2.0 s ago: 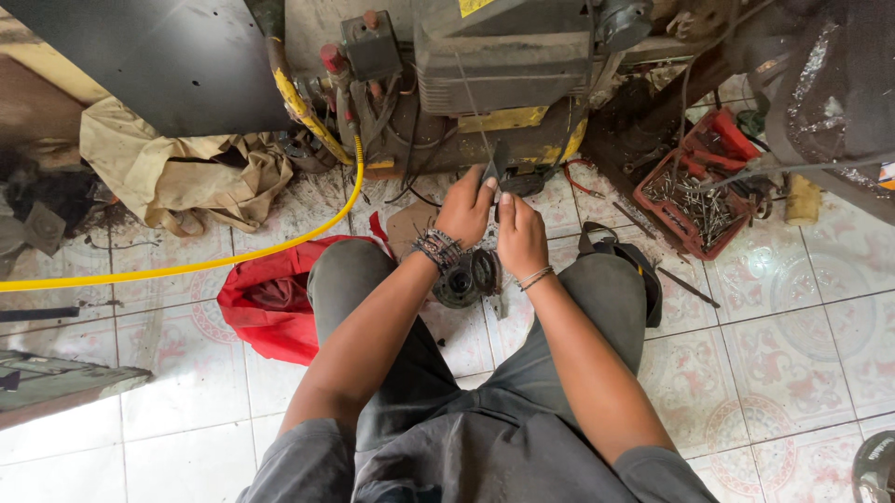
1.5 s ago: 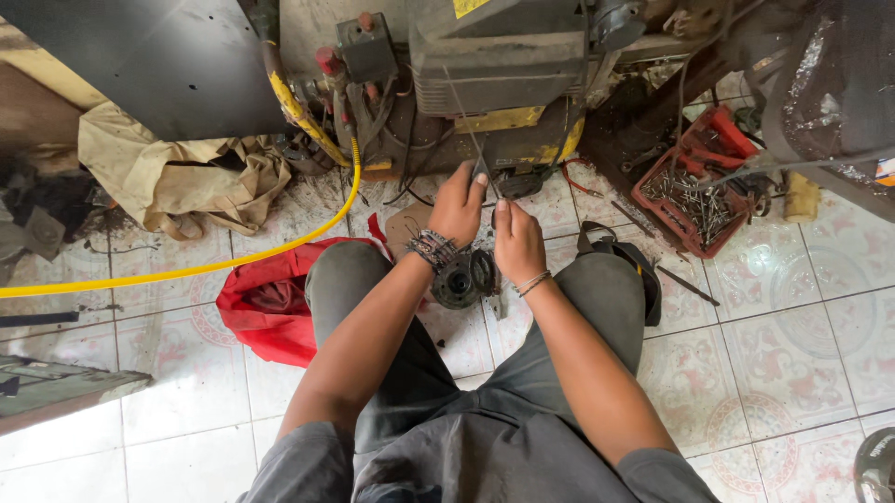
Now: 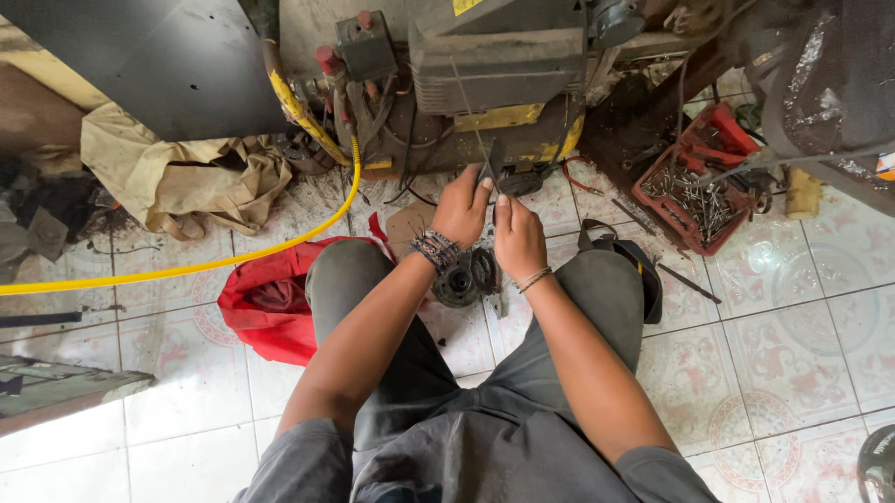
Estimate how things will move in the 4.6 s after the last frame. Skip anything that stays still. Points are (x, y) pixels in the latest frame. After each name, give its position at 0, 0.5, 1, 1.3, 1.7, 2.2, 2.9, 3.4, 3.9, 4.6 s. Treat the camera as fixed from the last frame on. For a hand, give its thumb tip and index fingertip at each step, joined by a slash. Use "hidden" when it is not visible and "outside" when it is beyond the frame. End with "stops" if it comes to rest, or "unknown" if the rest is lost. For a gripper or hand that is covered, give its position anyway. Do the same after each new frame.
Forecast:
long thin hacksaw blade: (477, 130) (479, 127) (480, 125) (481, 125) (557, 109) (534, 114) (497, 127) (483, 131) (455, 136) (454, 142)
black rubber strip: (491, 165) (497, 170) (500, 173) (501, 173) (473, 179) (475, 179) (472, 167) (473, 167) (462, 161) (458, 159)
left hand: (486, 176)/(487, 165) (488, 181)/(490, 169) (493, 185)/(495, 175) (496, 185)/(498, 178) (456, 159)/(488, 179) (458, 156)/(491, 181) (469, 174)/(481, 168) (466, 170)/(475, 188) (457, 161)/(466, 173) (456, 158)/(456, 155)
right hand: (507, 195)/(498, 224) (506, 191)/(498, 216) (509, 191)/(499, 217) (509, 190)/(501, 216) (545, 181)/(519, 203) (535, 185)/(509, 204) (516, 210)/(522, 167) (509, 212)/(507, 171) (503, 227)/(485, 182) (504, 234)/(485, 189)

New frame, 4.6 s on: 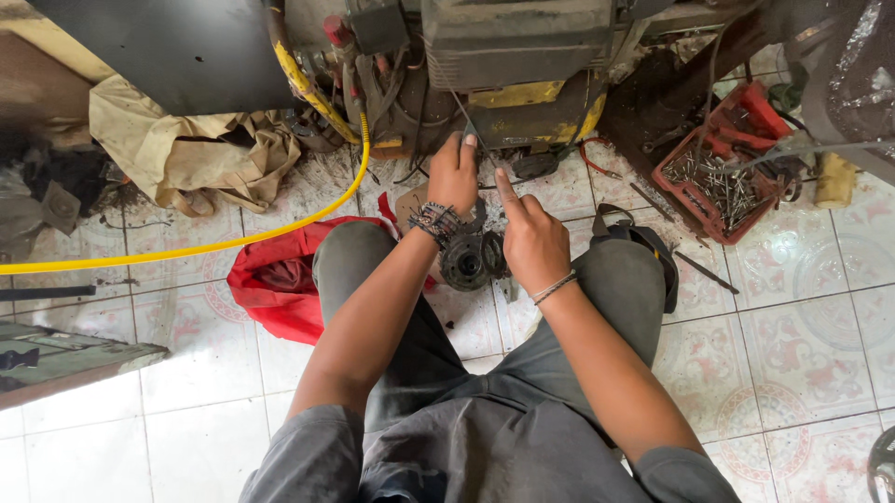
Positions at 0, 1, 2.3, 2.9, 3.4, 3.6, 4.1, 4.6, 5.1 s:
black rubber strip: (471, 137) (487, 137) (482, 136) (482, 133) (493, 135) stops
left hand: (469, 136)/(469, 133) (478, 141)/(484, 149) (475, 137)/(478, 145) (473, 138)/(469, 138) (483, 145)/(478, 144) (480, 143)/(475, 140) (480, 142)/(472, 142) (486, 146)/(485, 151) (482, 145)/(483, 151)

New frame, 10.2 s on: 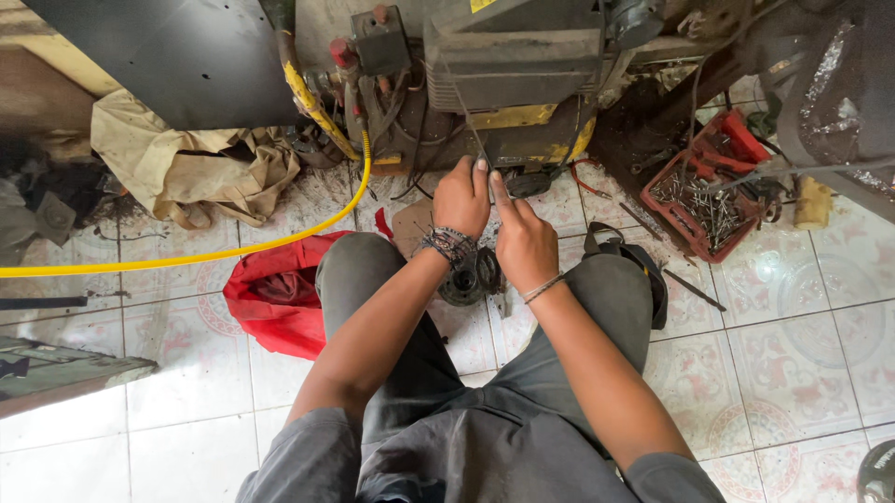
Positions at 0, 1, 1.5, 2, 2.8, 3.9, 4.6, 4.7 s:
long thin hacksaw blade: (468, 119) (469, 128) (467, 120) (467, 118) (470, 131) (470, 114) (564, 100) (558, 100)
left hand: (479, 160)/(479, 166) (474, 158)/(473, 161) (476, 157)/(476, 160) (478, 157)/(474, 156) (474, 156)/(469, 156) (484, 161)/(483, 164) (468, 152)/(496, 173) (476, 159)/(493, 172)
right hand: (510, 217)/(494, 174) (510, 228)/(494, 187) (509, 220)/(493, 177) (510, 219)/(494, 174) (510, 227)/(494, 184) (512, 213)/(498, 171) (551, 190)/(543, 174) (549, 189)/(539, 175)

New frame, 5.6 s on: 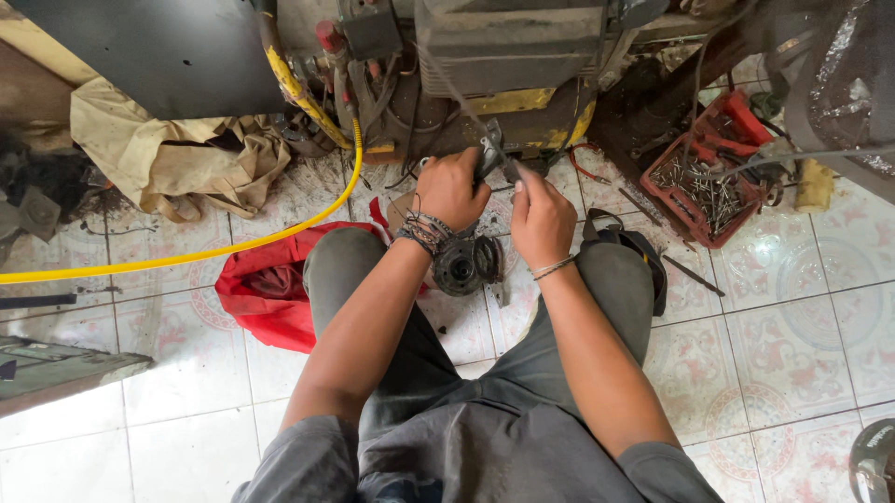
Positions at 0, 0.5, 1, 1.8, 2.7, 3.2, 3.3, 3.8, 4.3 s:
long thin hacksaw blade: (470, 112) (537, 91) (504, 126) (481, 119) (476, 122) (473, 127) (474, 127) (470, 131) (477, 123)
black rubber strip: (488, 151) (482, 151) (479, 155) (485, 162) (481, 154) (479, 161) (479, 161) (473, 164) (485, 166)
left hand: (483, 182)/(478, 169) (484, 172)/(486, 166) (466, 148)/(483, 162) (478, 161)/(488, 168) (475, 152)/(479, 169) (458, 145)/(471, 168) (455, 143)/(469, 163) (457, 141)/(470, 164) (475, 148)/(489, 168)
right hand: (521, 183)/(515, 164) (537, 183)/(527, 165) (520, 183)/(502, 203) (516, 186)/(493, 208) (515, 190)/(495, 211) (510, 191)/(492, 224) (511, 190)/(493, 225) (512, 195)/(497, 230) (513, 188)/(502, 223)

